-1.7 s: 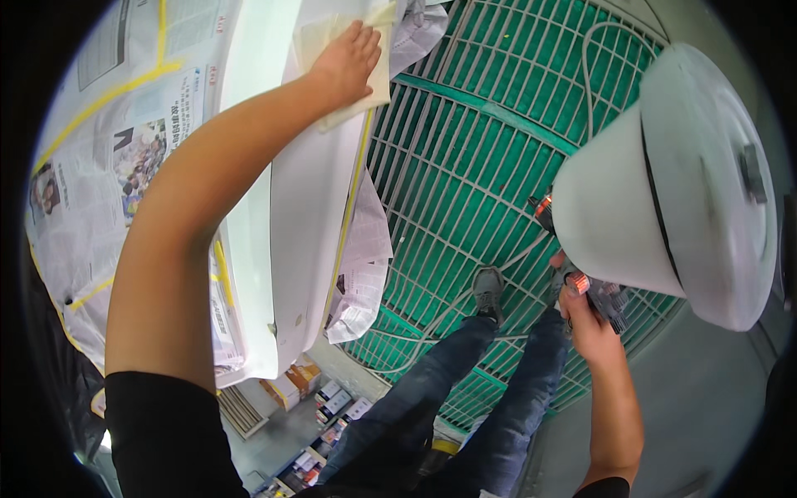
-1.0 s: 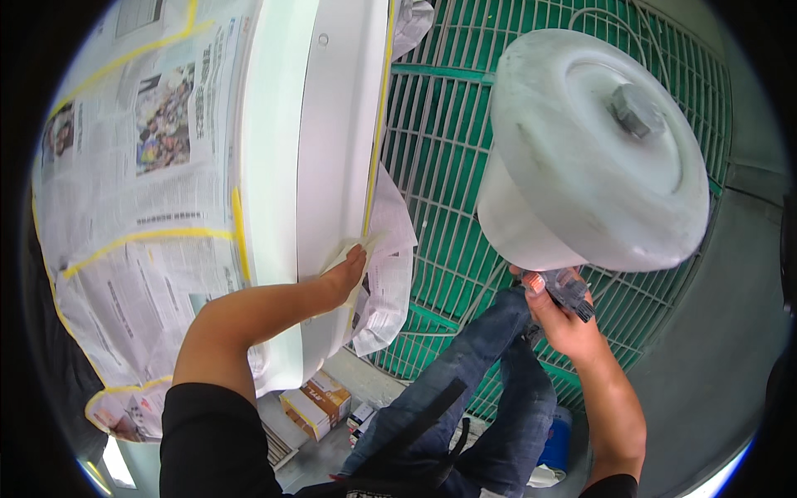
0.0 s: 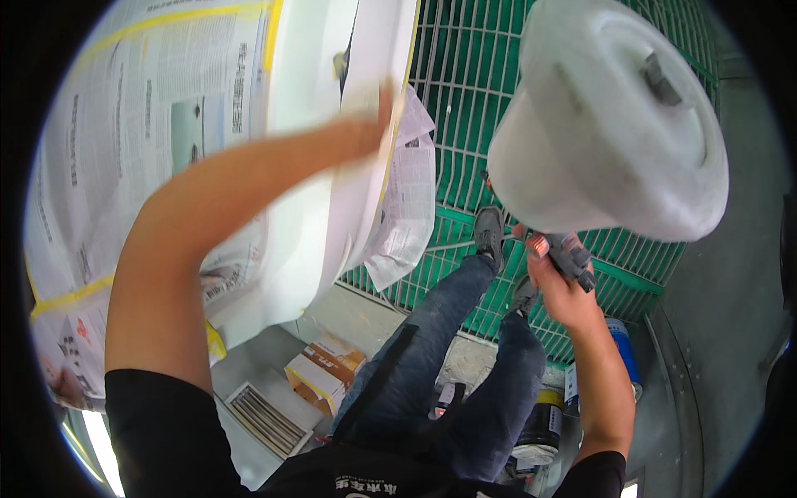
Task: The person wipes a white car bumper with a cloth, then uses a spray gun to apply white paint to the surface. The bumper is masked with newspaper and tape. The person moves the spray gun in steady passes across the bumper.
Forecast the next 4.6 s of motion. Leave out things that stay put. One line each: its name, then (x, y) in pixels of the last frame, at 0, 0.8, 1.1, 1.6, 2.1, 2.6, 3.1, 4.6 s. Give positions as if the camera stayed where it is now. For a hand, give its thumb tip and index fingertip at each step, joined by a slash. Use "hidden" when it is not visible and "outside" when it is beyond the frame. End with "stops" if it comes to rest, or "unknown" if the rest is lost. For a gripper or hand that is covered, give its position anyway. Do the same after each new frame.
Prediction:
spray gun with white paint cup: (542, 199) (498, 280) (477, 266) (420, 315) (380, 318) (371, 334) (349, 333) (304, 388)
pale yellow wiping cloth: (371, 118) (348, 169) (361, 209) (334, 265) (334, 261) (331, 261) (273, 290) (241, 299)
long pinkish-gray air hose: (446, 247) (468, 331) (447, 329) (407, 346) (396, 351) (385, 354) (369, 358) (342, 370)
left hand: (389, 144)/(399, 125) (365, 197)/(375, 171) (362, 232)/(368, 214) (341, 274)/(339, 264) (359, 269)/(345, 264) (356, 267)/(340, 264) (294, 281)/(270, 290) (255, 298)/(227, 301)
right hand: (530, 247)/(524, 236) (491, 312)/(488, 295) (467, 301)/(465, 286) (419, 334)/(420, 318) (390, 333)/(395, 319) (381, 344)/(384, 330) (362, 348)/(364, 333) (327, 386)/(330, 362)

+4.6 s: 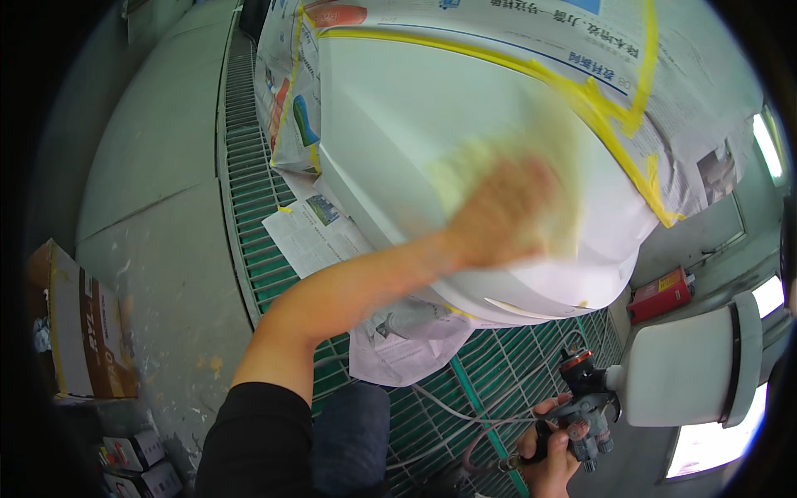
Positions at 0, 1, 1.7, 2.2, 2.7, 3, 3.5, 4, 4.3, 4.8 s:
spray gun with white paint cup: (635, 380) (627, 415) (616, 429) (646, 415) (734, 387) (760, 366) (764, 329) (753, 287) (740, 274) (721, 241)
pale yellow wiping cloth: (523, 181) (340, 60) (340, 198) (398, 305) (658, 433) hidden hidden (761, 305) (748, 292) (733, 259)
long pinkish-gray air hose: (471, 451) (478, 430) (463, 441) (528, 445) (718, 426) hidden hidden (757, 319) (743, 305) (726, 272)
left hand: (532, 216)/(521, 146) (339, 51)/(331, 56) (341, 190)/(356, 184) (400, 290)/(388, 288) (665, 401)/(657, 402) unknown
right hand: (555, 442)/(556, 398) (560, 456)/(556, 438) (538, 477)/(532, 456) (599, 446)/(596, 423) (730, 405)/(722, 404) (758, 385)/(753, 382) (763, 341)/(760, 338) (752, 296)/(750, 293) (739, 284)/(738, 280) (722, 253)/(720, 248)

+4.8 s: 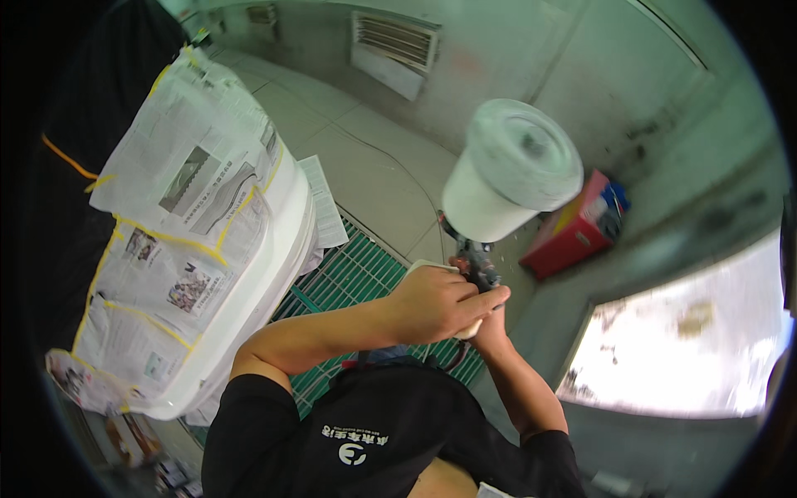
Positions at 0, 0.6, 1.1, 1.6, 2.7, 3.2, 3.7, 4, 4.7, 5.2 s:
spray gun with white paint cup: (479, 224) (446, 62) (447, 54) (440, 16) (343, 82) (348, 90) (315, 57) (295, 76) (276, 117) (277, 120)
pale yellow wiping cloth: (466, 330) (466, 203) (488, 180) (464, 229) (372, 84) (376, 91) (417, 133) (398, 186) (383, 168) (384, 165)
long pinkish-gray air hose: (458, 359) (482, 157) (486, 127) (463, 123) (386, 149) (388, 147) (379, 103) (345, 132) (337, 138) (337, 140)
left hand: (480, 311)/(498, 293) (484, 181)/(478, 175) (483, 160)/(478, 161) (446, 213)/(442, 219) (384, 66)/(377, 62) (385, 71)/(378, 68) (401, 126)/(398, 130) (381, 187)/(384, 192) (374, 174)/(376, 177) (375, 172)/(377, 175)
right hand: (449, 287)/(459, 260) (454, 91)/(449, 93) (461, 70)/(455, 71) (450, 31)/(445, 37) (365, 85)/(361, 90) (371, 91)/(369, 96) (332, 66)/(324, 71) (307, 84)/(301, 89) (290, 116)/(290, 122) (291, 120)/(288, 124)

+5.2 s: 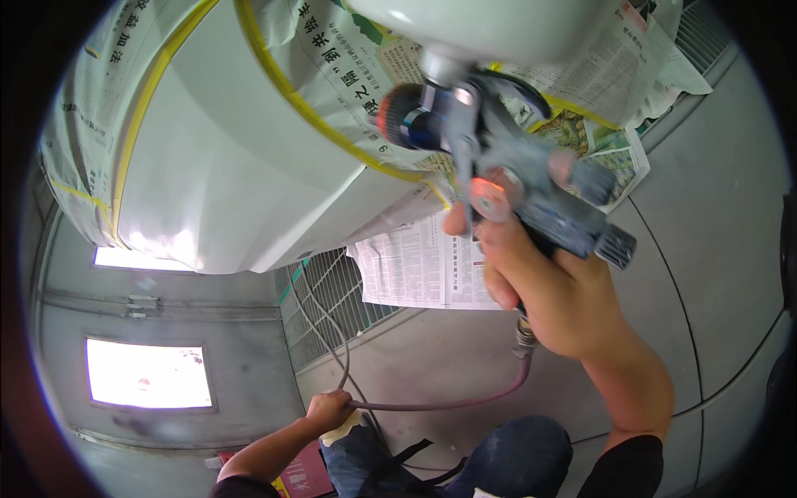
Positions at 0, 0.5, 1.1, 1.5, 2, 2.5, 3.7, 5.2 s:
spray gun with white paint cup: (467, 93) (509, 188) outside outside (499, 183) (487, 187) (415, 297) (395, 275)
pale yellow wiping cloth: (340, 428) (348, 430) (346, 430) (346, 425) (349, 425) (341, 426) (278, 364) (287, 368)
long pinkish-gray air hose: (436, 406) (455, 409) (428, 410) (422, 407) (460, 406) (454, 395) (326, 391) (374, 386)
left hand: (354, 407)/(348, 404) (363, 408)/(355, 406) (359, 407)/(354, 404) (358, 402)/(354, 399) (366, 402)/(358, 400) (361, 399)/(354, 398) (294, 362)/(298, 358) (301, 388)/(296, 382)
right hand: (486, 230)/(467, 200) (514, 264)/(507, 252) (539, 82)/(464, 75) (470, 37)/(416, 55) (506, 256)/(498, 256) (495, 252)/(490, 243) (396, 327)/(409, 319) (383, 299)/(382, 292)

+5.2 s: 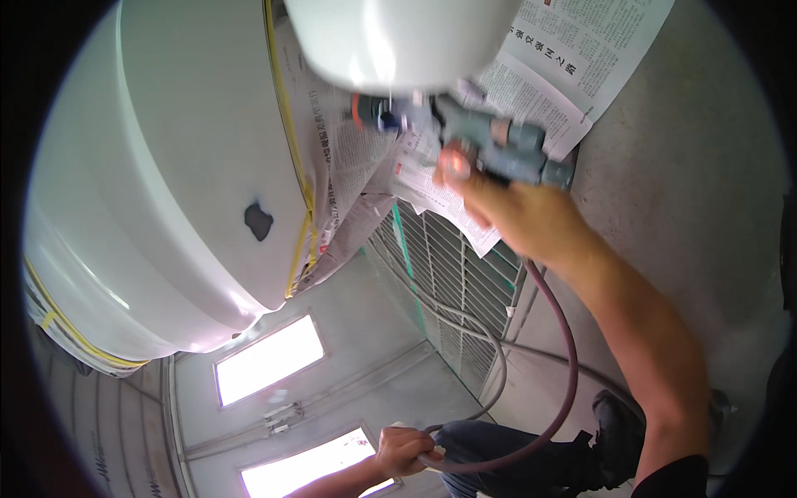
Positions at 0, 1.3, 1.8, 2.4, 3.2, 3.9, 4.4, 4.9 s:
spray gun with white paint cup: (417, 93) outside (420, 247) hidden (53, 151) hidden hidden (356, 276)
pale yellow wiping cloth: (405, 431) (399, 419) (407, 428) (411, 376) outside outside outside (469, 497)
long pinkish-gray air hose: (567, 405) (585, 410) (581, 436) outside outside outside outside outside
left hand: (443, 452)/(429, 447) (450, 440)/(437, 436) (455, 454)/(444, 452) (463, 410)/(442, 404) outside/(283, 466) outside outside outside
right hand: (442, 171)/(439, 168) (459, 71)/(460, 85) (455, 300)/(459, 304) unknown

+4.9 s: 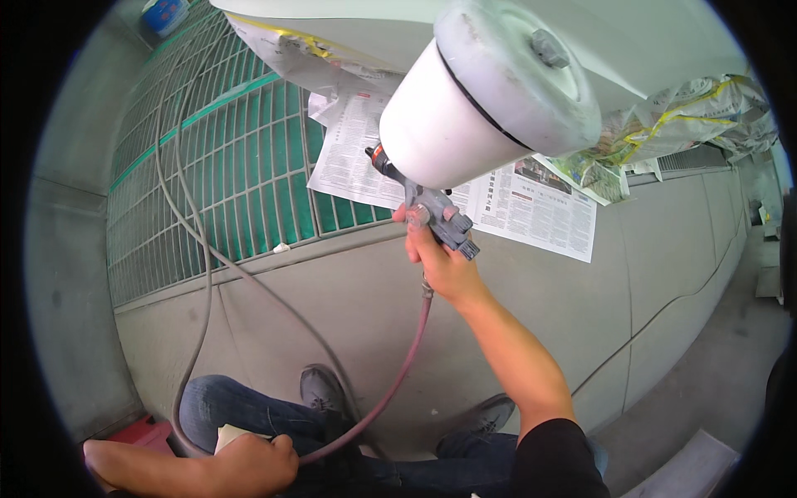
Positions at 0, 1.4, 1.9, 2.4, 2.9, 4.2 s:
spray gun with white paint cup: (426, 159) (475, 175) (441, 137) (649, 182) (689, 199) (643, 183)
pale yellow wiping cloth: (233, 437) (301, 375) (294, 360) (328, 376) (359, 383) (308, 377)
long pinkish-gray air hose: (380, 405) (417, 391) (422, 397) (503, 389) (523, 373) (471, 422)
left hand: (286, 479)/(277, 459) (332, 416)/(336, 411) (329, 404)/(336, 396) (372, 415)/(380, 404) (391, 424)/(390, 420) (344, 423)/(342, 413)
right hand: (417, 215)/(414, 213) (446, 216)/(446, 208) (428, 192)/(433, 173) (623, 220)/(609, 217) (654, 232)/(648, 228) (608, 229)/(596, 229)

